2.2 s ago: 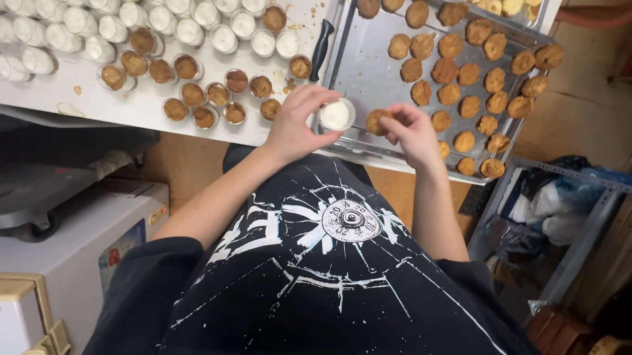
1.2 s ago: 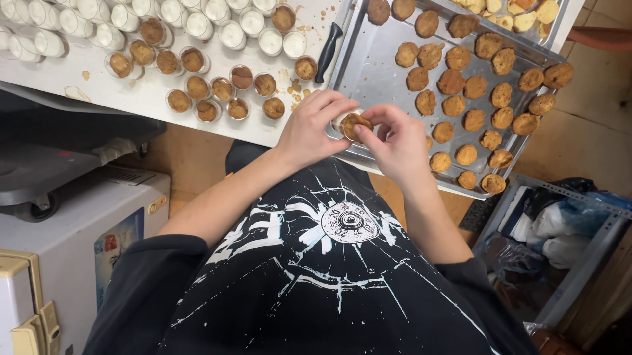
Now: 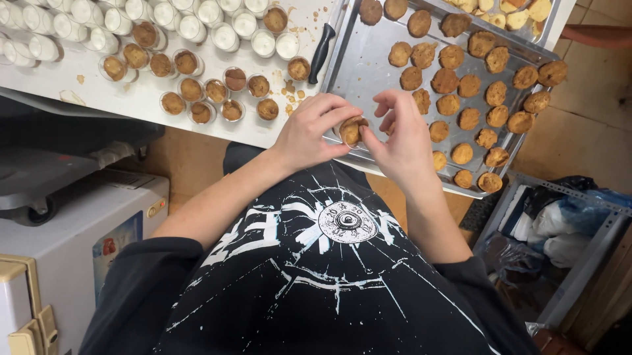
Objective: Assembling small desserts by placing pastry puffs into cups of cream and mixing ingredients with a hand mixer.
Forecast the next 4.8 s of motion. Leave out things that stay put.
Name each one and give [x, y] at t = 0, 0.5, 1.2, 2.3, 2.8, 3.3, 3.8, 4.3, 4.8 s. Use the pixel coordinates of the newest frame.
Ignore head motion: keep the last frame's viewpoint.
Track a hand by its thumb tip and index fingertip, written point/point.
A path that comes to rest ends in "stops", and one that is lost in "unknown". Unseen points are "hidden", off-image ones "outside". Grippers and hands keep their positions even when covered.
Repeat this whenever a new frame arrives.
small clear cup of cream: [349, 131] [349, 139] [347, 141] [317, 151] [265, 157] [159, 109] [176, 96] stops
golden round pastry: [352, 131] [352, 139] [349, 141] [321, 151] [267, 157] [160, 106] [174, 96] stops
small clear cup of cream: [43, 47] [43, 47] [43, 47] [43, 47] [43, 47] [43, 47] [43, 47] [77, 60] [136, 80]
left hand: [347, 146]/[357, 114] [346, 154]/[358, 121] [345, 155]/[359, 121] [334, 163]/[347, 132] [301, 162]/[301, 127] [210, 112]/[189, 93] [181, 101]/[163, 90] [147, 66]/[113, 55] [183, 90]/[153, 70]
right hand: [364, 129]/[378, 102] [360, 129]/[373, 104] [358, 149]/[373, 106] [351, 150]/[347, 102] [296, 139]/[293, 104] [293, 124]/[296, 98] [274, 139]/[278, 116] [321, 146]/[330, 133] [421, 152]/[430, 148]

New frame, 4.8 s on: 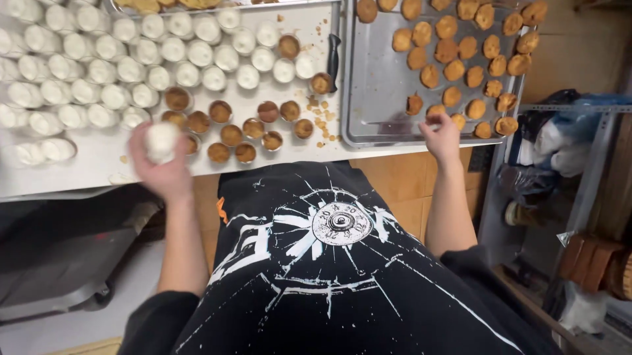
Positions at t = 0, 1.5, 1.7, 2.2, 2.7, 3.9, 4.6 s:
small clear cup of cream: [162, 141] [418, 117] [420, 117] [429, 97] [418, 103] [428, 105] [433, 105]
dark brown round pastry: [446, 50] [471, 54] [472, 55] [505, 70] [471, 92] [467, 96] [493, 92]
left hand: [186, 135]/[155, 126] [361, 146]/[350, 119] [365, 144]/[355, 115] [398, 118]/[387, 84] [393, 117]/[382, 85] [395, 122]/[388, 89] [402, 125]/[394, 89]
right hand: [420, 124]/[428, 117] [436, 75]/[437, 63] [438, 66]/[439, 56] [414, 81]/[419, 72] [398, 98]/[406, 83] [399, 105]/[395, 95] [418, 113]/[413, 101]

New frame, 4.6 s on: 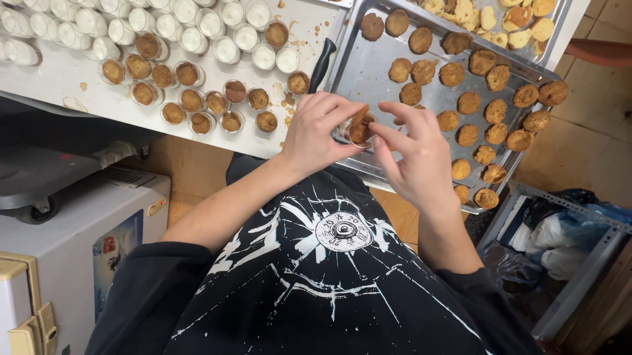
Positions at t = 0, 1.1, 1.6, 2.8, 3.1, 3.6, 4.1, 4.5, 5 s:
small clear cup of cream: [354, 129] [357, 135] [358, 136] [331, 125] [299, 130] [154, 123] [137, 94] stops
dark brown round pastry: [360, 126] [361, 136] [361, 135] [339, 124] [306, 128] [153, 121] [135, 93] stops
small clear cup of cream: [21, 52] [21, 52] [21, 52] [21, 52] [21, 52] [21, 52] [21, 52] [54, 69] [136, 104]
left hand: [364, 147]/[363, 109] [362, 154]/[367, 118] [362, 152]/[367, 115] [350, 145]/[350, 99] [322, 148]/[316, 102] [180, 123]/[149, 104] [156, 93]/[130, 71] [108, 66]/[73, 69] [150, 106]/[118, 97]
right hand: [378, 140]/[375, 126] [377, 137]/[371, 125] [373, 153]/[374, 133] [360, 144]/[358, 125] [326, 147]/[322, 120] [275, 138]/[265, 112] [267, 147]/[264, 124] [342, 143]/[347, 129] [459, 158]/[462, 156]

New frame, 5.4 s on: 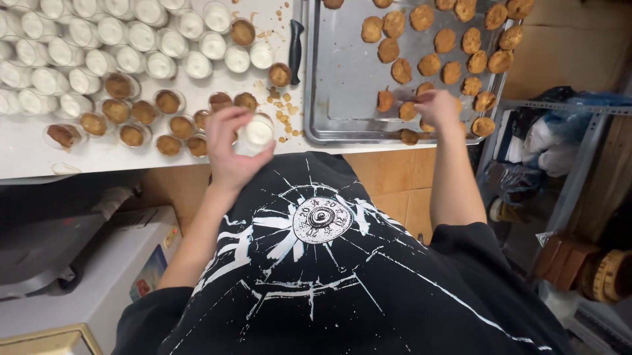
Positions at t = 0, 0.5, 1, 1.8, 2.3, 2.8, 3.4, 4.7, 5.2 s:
small clear cup of cream: [256, 133] [271, 134] [242, 115] [115, 160] [131, 154] [133, 157] [109, 160] [46, 187] [91, 176]
golden round pastry: [408, 110] [390, 125] [351, 70] [273, 91] [247, 121] [244, 111] [227, 119] [191, 128] [226, 125]
torn brown pastry piece: hidden hidden hidden [249, 84] [249, 84] [249, 84] [249, 84] [269, 70] [247, 122]
left hand: [267, 137]/[243, 117] [280, 139]/[259, 117] [287, 112]/[264, 85] [224, 136]/[195, 121] [256, 134]/[232, 110] [258, 136]/[234, 110] [243, 138]/[216, 116] [227, 130]/[196, 112] [252, 140]/[226, 106]
right hand: [419, 105]/[422, 97] [390, 127]/[394, 116] [349, 76]/[355, 69] [281, 96]/[278, 90] [255, 128]/[251, 120] [253, 116]/[250, 107] [276, 86]/[281, 75] [282, 76]/[277, 58] [269, 122]/[271, 108]

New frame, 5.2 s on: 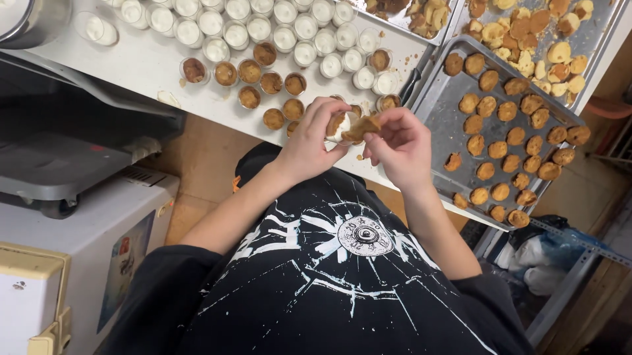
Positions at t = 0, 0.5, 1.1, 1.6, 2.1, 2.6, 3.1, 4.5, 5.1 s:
small clear cup of cream: [340, 126] [346, 131] [345, 130] [346, 128] [346, 128] [337, 132] [230, 112] hidden hidden
torn brown pastry piece: [363, 127] [353, 131] [346, 131] [348, 128] [348, 128] [335, 135] [229, 112] hidden hidden
left hand: [348, 143]/[345, 107] [353, 146]/[351, 111] [353, 144]/[352, 110] [358, 143]/[351, 106] [360, 146]/[351, 105] [351, 147]/[341, 109] [245, 118]/[222, 105] [41, 59]/[61, 60] [42, 65]/[59, 60]
right hand: [370, 134]/[378, 123] [358, 138]/[362, 122] [358, 128]/[358, 117] [360, 143]/[359, 127] [358, 149]/[351, 136] [354, 151]/[347, 130] [375, 150]/[368, 140] outside outside

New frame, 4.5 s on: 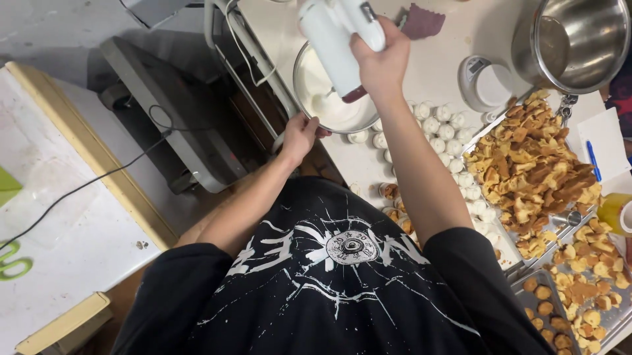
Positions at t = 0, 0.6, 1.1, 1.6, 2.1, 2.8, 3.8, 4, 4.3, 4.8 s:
white electric hand mixer: [341, 41] [344, 63] [348, 28] [353, 31] [354, 55] [364, 21] [373, 67] [364, 49] [361, 66] [360, 66]
right hand: [356, 40]/[361, 27] [358, 59]/[361, 36] [363, 27]/[367, 1] [366, 32]/[371, 12] [371, 49]/[373, 30] [381, 19]/outside [388, 71]/[397, 48] [386, 66]/[399, 44] [383, 75]/[393, 51] [375, 67]/[378, 43]

